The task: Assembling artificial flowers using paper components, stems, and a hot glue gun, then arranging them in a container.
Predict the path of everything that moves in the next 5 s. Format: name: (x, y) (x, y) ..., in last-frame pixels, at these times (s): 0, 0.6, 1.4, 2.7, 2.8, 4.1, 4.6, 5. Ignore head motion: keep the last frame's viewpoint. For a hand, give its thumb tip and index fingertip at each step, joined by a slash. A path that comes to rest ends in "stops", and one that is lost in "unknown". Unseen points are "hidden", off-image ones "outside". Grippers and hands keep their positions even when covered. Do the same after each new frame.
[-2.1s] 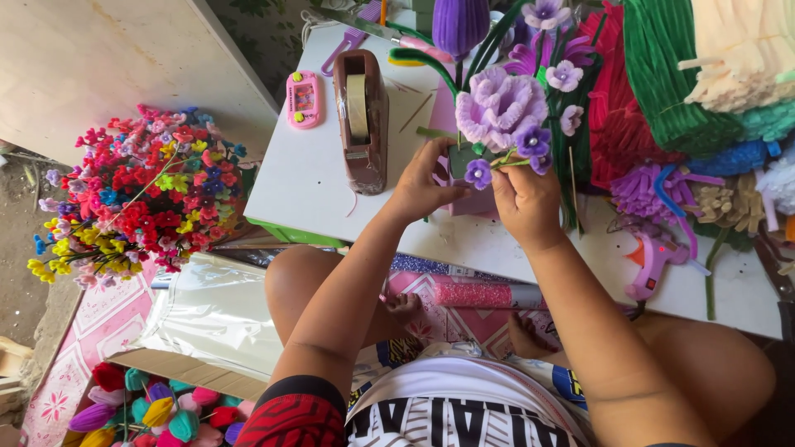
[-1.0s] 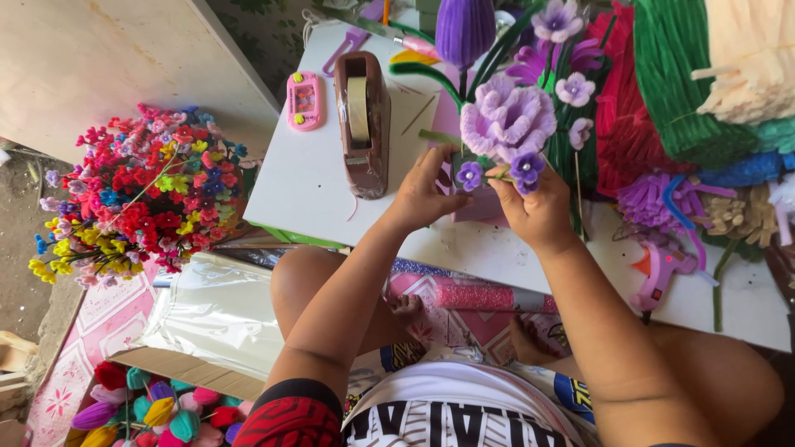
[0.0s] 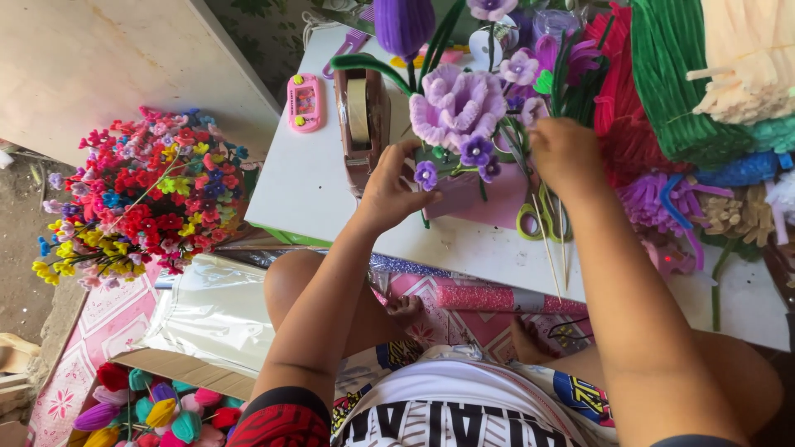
pink pot with purple flower arrangement: (455, 155) (445, 160) (455, 183) stops
sprig of three small purple flowers: hidden hidden (435, 95) (504, 129) (420, 76) (491, 146) (482, 145) (479, 147)
left hand: (444, 195)/(420, 146) (452, 188)/(432, 154) (448, 120)/(452, 125) (499, 153)/(498, 141) (463, 112)/(466, 114) (485, 196)/(478, 200) (481, 198)/(477, 205) (475, 194)/(469, 198)
right hand: (535, 140)/(535, 139) (534, 152)/(535, 152) (488, 181)/(478, 178) (511, 158)/(502, 157) (509, 159)/(498, 166) (498, 155)/(505, 156) (514, 148)/(520, 142) (497, 176)/(525, 122)

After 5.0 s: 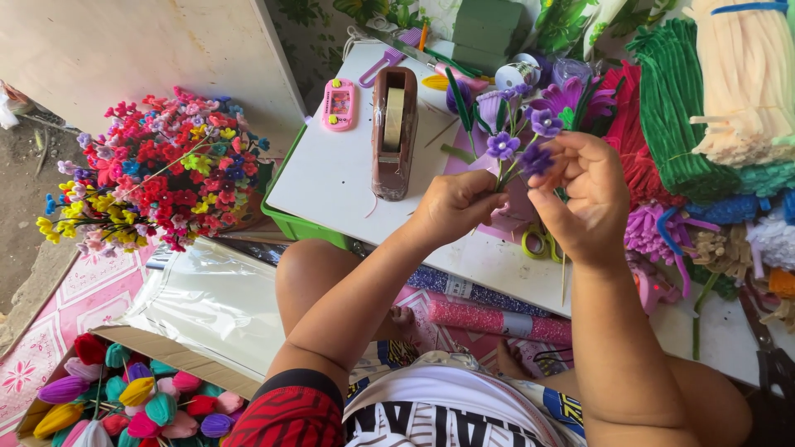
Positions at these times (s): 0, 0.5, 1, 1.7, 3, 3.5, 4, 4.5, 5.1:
pink pot with purple flower arrangement: (507, 171) (507, 171) (507, 171) (505, 146) (516, 173) (528, 179) stops
sprig of three small purple flowers: (515, 155) (522, 179) (480, 148) (411, 123) (449, 147) (404, 154) (435, 193) (418, 162) (525, 172)
left hand: (504, 198)/(497, 202) (491, 198)/(487, 194) (467, 187)/(465, 186) (442, 153)/(435, 152) (470, 168)/(462, 169) (450, 193)/(445, 188) (472, 210)/(469, 203) (451, 184)/(449, 183) (530, 204)/(533, 201)
right hand: (531, 182)/(562, 137) (559, 165)/(547, 146) (532, 154)/(538, 153) (493, 198)/(545, 150) (473, 211)/(517, 187) (496, 241)/(495, 221) (503, 235)/(491, 233) (509, 234)/(500, 244) (512, 266)/(515, 241)

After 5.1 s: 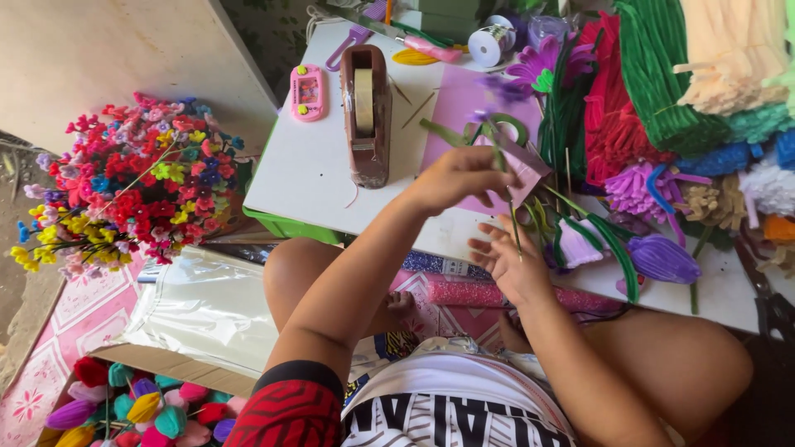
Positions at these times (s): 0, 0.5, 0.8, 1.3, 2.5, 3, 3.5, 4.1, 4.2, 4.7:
pink pot with purple flower arrangement: (540, 192) (565, 214) (548, 181) (493, 145) (504, 144) (506, 145) (506, 150) stops
sprig of three small purple flowers: (497, 143) (587, 160) (524, 110) (453, 95) (437, 88) (454, 107) (460, 124) (466, 122) stops
left hand: (506, 177)/(509, 173) (571, 202)/(559, 200) (529, 147)/(533, 150) (473, 117)/(477, 124) (463, 124)/(456, 128) (473, 136)/(469, 137) (481, 146)/(473, 147) stops
right hand: (497, 241)/(499, 214) (539, 225)/(541, 209) (535, 210)/(540, 197) (497, 168)/(520, 134) (511, 174)/(530, 143) (510, 176)/(530, 149) (504, 181)/(529, 163) (507, 181)/(529, 158) stops

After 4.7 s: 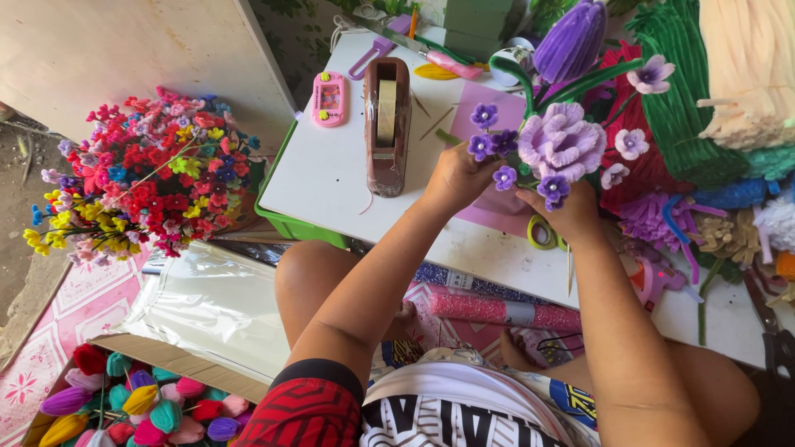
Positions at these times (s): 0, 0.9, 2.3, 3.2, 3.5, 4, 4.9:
sprig of three small purple flowers: (488, 140) (500, 150) (497, 151) (487, 143) (484, 140) (475, 144) (485, 124)
left hand: (505, 166)/(493, 169) (490, 153)/(496, 147) (498, 154)/(509, 152) (495, 143)/(497, 138) (460, 94)/(471, 101) (498, 128)/(498, 133) (375, 148)/(400, 178)
right hand: (519, 200)/(542, 178) (506, 190)/(533, 167) (508, 211)/(528, 170) (511, 196)/(529, 155) (512, 195)/(531, 153) (507, 197)/(522, 164) (515, 186)/(530, 167)

